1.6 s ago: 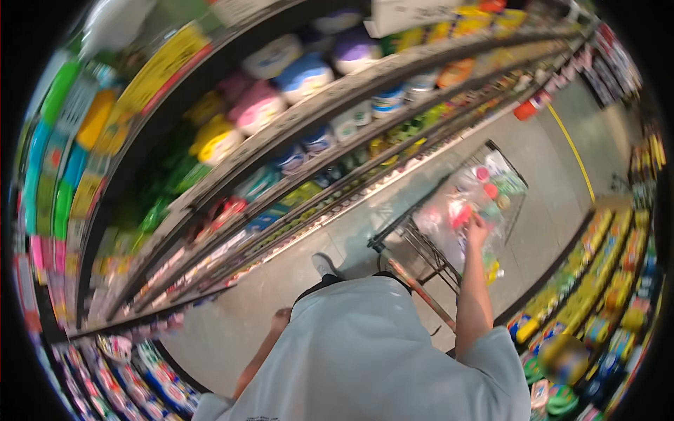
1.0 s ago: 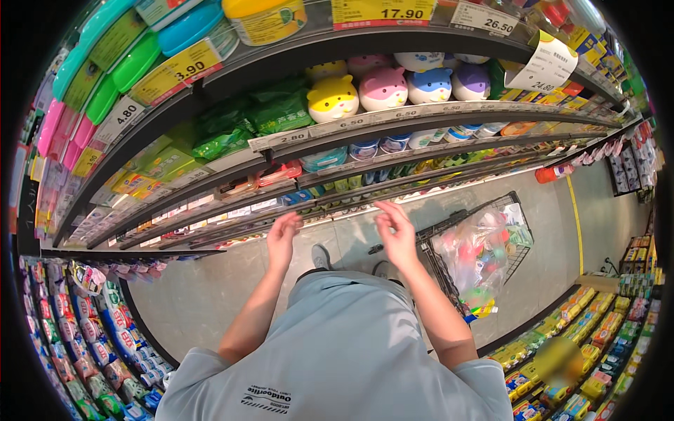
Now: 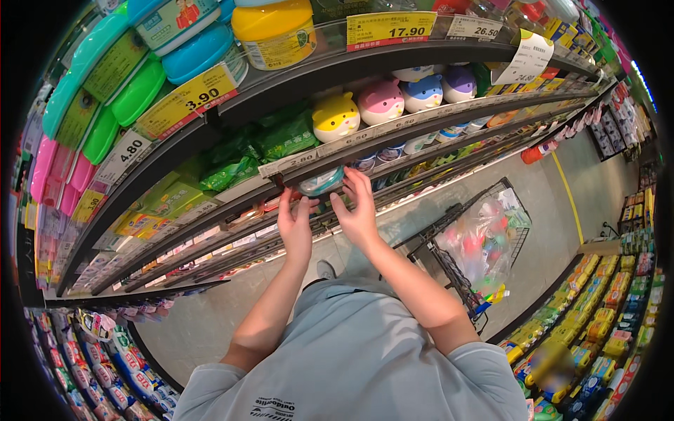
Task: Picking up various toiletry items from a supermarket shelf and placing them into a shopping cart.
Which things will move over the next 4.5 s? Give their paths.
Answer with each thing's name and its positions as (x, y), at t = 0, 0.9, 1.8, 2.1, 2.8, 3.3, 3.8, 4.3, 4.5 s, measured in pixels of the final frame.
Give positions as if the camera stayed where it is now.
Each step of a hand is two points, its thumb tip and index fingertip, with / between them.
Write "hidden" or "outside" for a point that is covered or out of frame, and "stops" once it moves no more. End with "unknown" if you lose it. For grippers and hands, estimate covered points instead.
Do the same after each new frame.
teal oval container: (321, 182) (394, 247) (490, 247) (483, 243) (484, 250) (490, 247) stops
left hand: (304, 197)/(296, 187) (381, 251)/(381, 229) (312, 295)/(311, 294) (305, 330)/(304, 330) (311, 312)/(312, 313) (298, 270)/(291, 263) (291, 217)/(287, 215) (296, 222)/(292, 226) (297, 228)/(290, 228)
right hand: (335, 194)/(348, 169) (410, 262)/(420, 230) (486, 246)/(493, 252) (475, 242)/(496, 247) (489, 244)/(493, 245) (451, 237)/(453, 228) (325, 244)/(318, 229) (301, 233)/(298, 215) (299, 234)/(296, 218)

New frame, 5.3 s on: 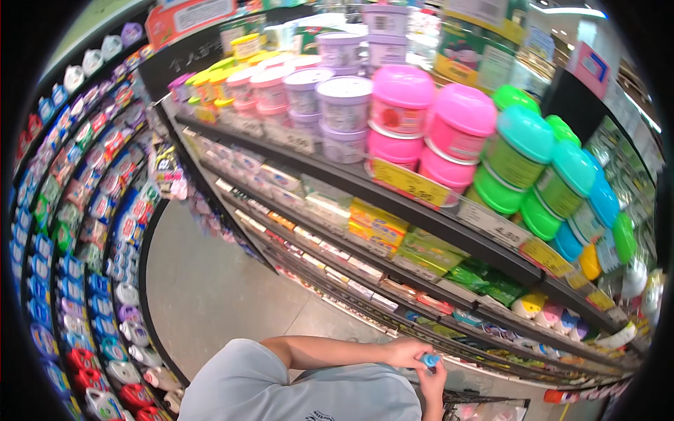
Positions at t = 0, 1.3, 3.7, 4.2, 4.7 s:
blue spray bottle: (430, 362) outside hidden hidden hidden
left hand: (421, 366)/(429, 354) (438, 390)/(442, 391) outside (427, 381)/(430, 378) (373, 347)/(375, 346)
right hand: (418, 365)/(427, 356) outside unknown

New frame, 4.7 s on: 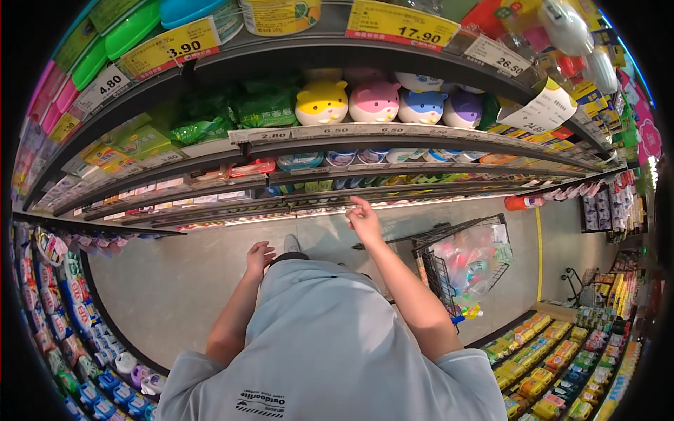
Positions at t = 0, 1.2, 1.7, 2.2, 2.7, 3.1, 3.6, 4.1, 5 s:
blue spray bottle: hidden (360, 186) (363, 224) (396, 252) (480, 303) (483, 290) (470, 281) (459, 269) (466, 271)
left hand: (265, 244)/(268, 242) (243, 261)/(244, 262) (275, 230)/(277, 225) (369, 250)/(378, 241) (434, 286)/(444, 278) (451, 290)/(461, 284) (449, 289)/(454, 283) (450, 290)/(455, 285) (434, 276)/(436, 270)
right hand: (347, 213)/(351, 198) (356, 186)/(366, 186) (356, 222)/(376, 217) (414, 243)/(416, 242) (475, 304)/(478, 302) (476, 287)/(481, 285) (463, 280)/(471, 276) (451, 270)/(458, 263) (473, 278)/(473, 274)

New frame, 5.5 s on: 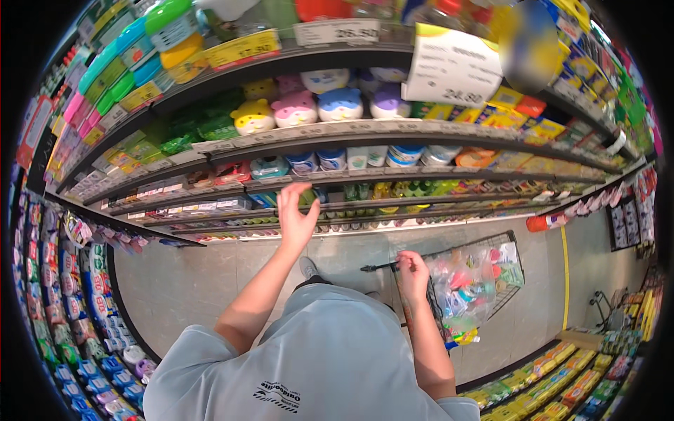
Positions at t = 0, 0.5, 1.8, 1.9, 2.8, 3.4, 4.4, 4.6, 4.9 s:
white jar with blue lid: (302, 162) (302, 166) (368, 274) (379, 284) (469, 293) (457, 283) stops
left hand: (315, 202)/(309, 186) (311, 172)/(297, 161) (360, 261)/(373, 245) (372, 271)/(386, 254) (377, 286)/(379, 282) (362, 288)/(365, 282) (332, 252)/(337, 244) (325, 245)/(331, 239) (316, 242)/(323, 238)
right hand: (403, 257)/(399, 255) (375, 248)/(370, 245) (371, 274)/(387, 246) (381, 282)/(394, 258) (465, 286)/(478, 294) (462, 294)/(463, 293) (391, 254)/(391, 247) (373, 208)/(381, 189) (349, 162)/(368, 165)

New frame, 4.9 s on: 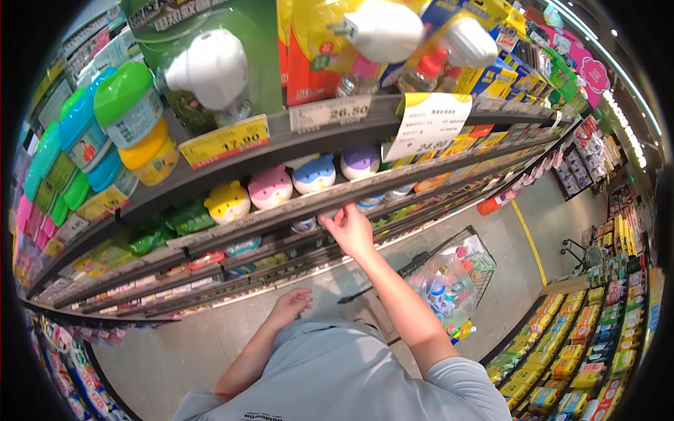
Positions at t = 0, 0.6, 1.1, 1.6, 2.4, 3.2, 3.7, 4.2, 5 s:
white and green powder bottle: (329, 217) (331, 216) (347, 269) (374, 307) (424, 298) stops
left hand: (306, 298)/(310, 292) (292, 293)/(297, 290) (327, 297)/(325, 260) (361, 312)/(371, 298) (350, 323)/(352, 317) (360, 326)/(360, 317) (333, 317)/(334, 311) (302, 302)/(303, 294) (271, 269)/(262, 268)
right hand: (324, 219)/(341, 217) (324, 223)/(339, 213) (349, 271)/(365, 257) (385, 310)/(384, 300) (423, 304)/(427, 296) unknown

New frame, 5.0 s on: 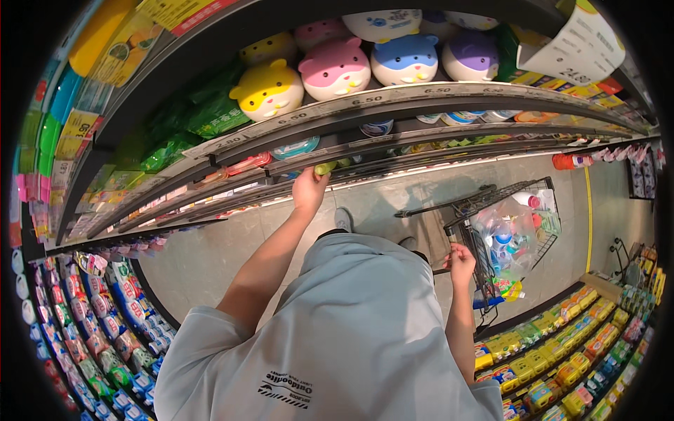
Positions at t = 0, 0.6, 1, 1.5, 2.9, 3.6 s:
lime green spray bottle: (324, 168) (405, 220) (463, 250) (525, 269) (499, 270) (499, 270)
left hand: (328, 176)/(318, 174) (403, 221)/(400, 202) (462, 247)/(462, 235) (457, 269)/(460, 258) (489, 240)/(490, 233) (490, 233)/(490, 216)
right hand: (453, 248)/(451, 244) (430, 241)/(436, 221) (451, 261)/(458, 244) (517, 266)/(521, 265) (523, 294)/(527, 290) (520, 291)/(518, 292)

